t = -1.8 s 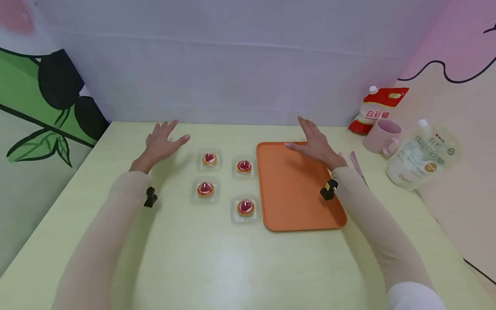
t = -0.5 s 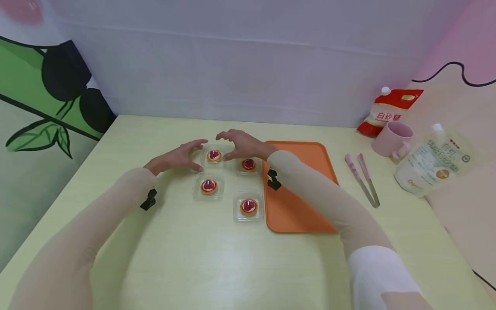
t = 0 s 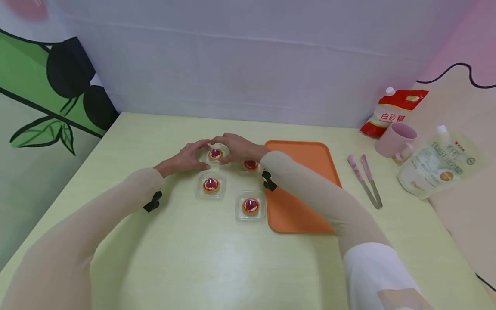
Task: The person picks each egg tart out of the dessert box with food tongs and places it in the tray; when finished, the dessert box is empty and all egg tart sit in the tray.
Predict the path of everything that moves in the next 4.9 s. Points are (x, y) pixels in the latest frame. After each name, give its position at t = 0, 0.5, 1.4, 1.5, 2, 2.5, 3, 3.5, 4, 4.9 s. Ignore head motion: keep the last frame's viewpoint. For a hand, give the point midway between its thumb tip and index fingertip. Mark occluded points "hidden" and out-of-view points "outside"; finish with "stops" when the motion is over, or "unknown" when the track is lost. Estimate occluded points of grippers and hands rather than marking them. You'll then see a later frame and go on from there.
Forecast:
clear plastic dome lid: (215, 153) (215, 153) (214, 152) (214, 153) (216, 152) (217, 150) (216, 149) (220, 147) (226, 144) (218, 127)
left hand: (205, 154) (206, 153) (205, 153) (205, 153) (206, 153) (207, 153) (206, 153) (206, 153) (207, 154) (200, 126)
right hand: (208, 153) (207, 153) (206, 154) (206, 154) (207, 154) (207, 152) (206, 153) (214, 149) (218, 146) (217, 121)

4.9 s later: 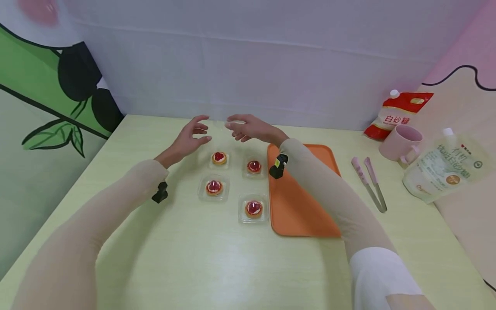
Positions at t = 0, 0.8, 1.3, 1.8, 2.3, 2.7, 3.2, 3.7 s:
clear plastic dome lid: (222, 129) (224, 119) (224, 120) (223, 120) (222, 126) (220, 131) (219, 134) (218, 137)
left hand: (204, 128) (211, 117) (208, 117) (206, 118) (206, 123) (205, 129) (204, 134) (203, 136)
right hand: (221, 123) (224, 110) (226, 115) (226, 115) (225, 121) (223, 126) (221, 132) (220, 133)

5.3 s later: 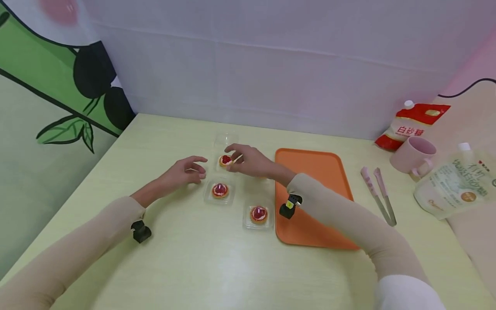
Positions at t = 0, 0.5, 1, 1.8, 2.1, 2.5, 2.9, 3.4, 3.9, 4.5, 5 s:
clear plastic dome lid: (220, 189) (220, 189) (220, 189) (219, 189) (218, 189) (220, 188) (221, 187) (224, 183) (227, 176) (227, 163) (226, 157)
left hand: (200, 168) (200, 182) (205, 188) (209, 189) (210, 189) (210, 188) (210, 189) (210, 188) (210, 189) (213, 190) (206, 167)
right hand: (220, 161) (213, 182) (210, 190) (208, 194) (211, 194) (209, 190) (208, 191) (215, 186) (220, 178) (221, 158) (224, 144)

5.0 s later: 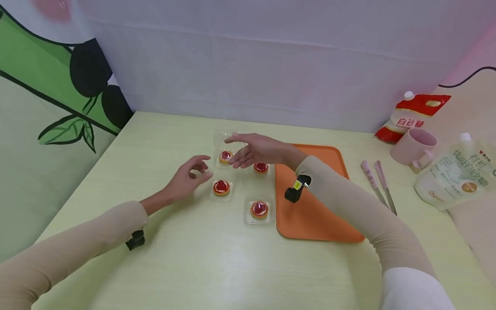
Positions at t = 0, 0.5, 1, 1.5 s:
clear plastic dome lid: (225, 153) (223, 152) (222, 148) (214, 139)
left hand: (205, 164) (208, 145) (208, 142) (199, 137)
right hand: (222, 140) (221, 138) (219, 135) (215, 126)

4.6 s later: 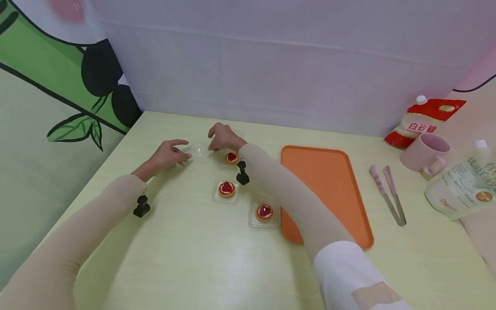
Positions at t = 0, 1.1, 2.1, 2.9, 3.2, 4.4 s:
left hand: (184, 149) (182, 144) (250, 201) (259, 212) stops
right hand: (202, 143) (220, 128) (261, 168) (260, 212) stops

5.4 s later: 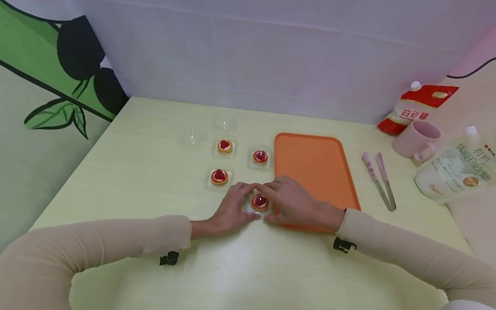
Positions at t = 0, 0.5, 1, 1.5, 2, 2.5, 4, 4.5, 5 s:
clear plastic dome lid: (260, 201) (261, 199) (264, 192) (276, 186) (275, 178) (268, 160) (266, 155) (262, 149) (248, 137)
left hand: (253, 201) (253, 199) (253, 198) (254, 199) (253, 199) (256, 198) (249, 155) (248, 149) (231, 136)
right hand: (252, 203) (251, 200) (257, 195) (271, 188) (270, 179) (272, 156) (267, 152) (264, 148) (251, 130)

